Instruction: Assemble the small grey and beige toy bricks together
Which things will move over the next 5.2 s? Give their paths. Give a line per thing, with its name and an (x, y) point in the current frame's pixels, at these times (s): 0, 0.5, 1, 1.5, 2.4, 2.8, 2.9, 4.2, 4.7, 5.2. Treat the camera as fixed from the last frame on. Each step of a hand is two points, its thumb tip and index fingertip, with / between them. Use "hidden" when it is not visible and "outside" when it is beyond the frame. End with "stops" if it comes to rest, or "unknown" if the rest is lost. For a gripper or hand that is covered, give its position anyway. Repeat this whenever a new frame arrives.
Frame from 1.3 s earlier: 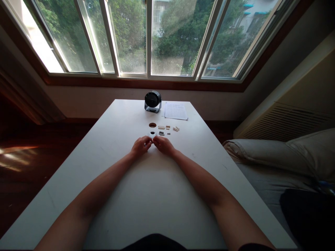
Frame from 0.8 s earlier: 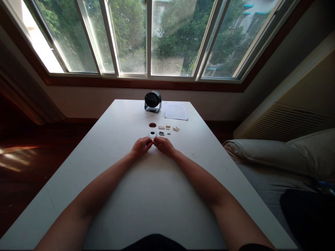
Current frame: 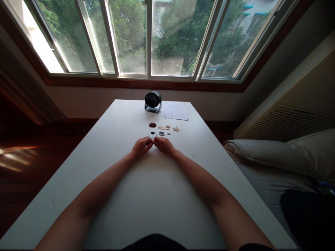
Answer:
small grey and beige brick assembly: (153, 142) (152, 142) (145, 147) (145, 148) (147, 149) (148, 151) stops
small grey brick: (169, 134) (169, 134) (169, 134) (169, 135) (155, 143) (152, 144) stops
left hand: (152, 144)/(153, 144) (151, 143)/(153, 143) (142, 143)/(147, 143) (144, 145)/(148, 145) (147, 146)/(148, 146) (148, 144)/(149, 144) (148, 144)/(150, 142) (150, 144)/(151, 145) stops
right hand: (154, 142)/(156, 144) (155, 143)/(154, 143) (171, 135)/(171, 136) (170, 135)/(170, 136) (156, 143)/(156, 144) (156, 145)/(154, 144) (155, 145)/(154, 144) (153, 143)/(153, 144) stops

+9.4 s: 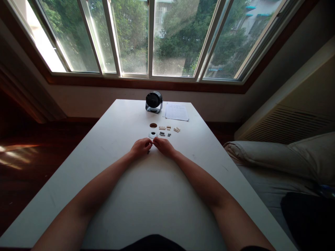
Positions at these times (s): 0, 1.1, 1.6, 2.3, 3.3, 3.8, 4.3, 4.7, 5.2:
small grey and beige brick assembly: (148, 152) (148, 152) (149, 150) (150, 147) (150, 143) (151, 142) stops
small grey brick: hidden hidden (170, 134) (170, 135) (156, 140) (153, 142) (152, 139) (152, 139) hidden
right hand: (154, 143)/(155, 144) (155, 143)/(154, 143) (173, 133)/(173, 134) (172, 135)/(173, 136) (156, 143)/(154, 141) (154, 144)/(153, 145) (152, 141)/(153, 142) stops

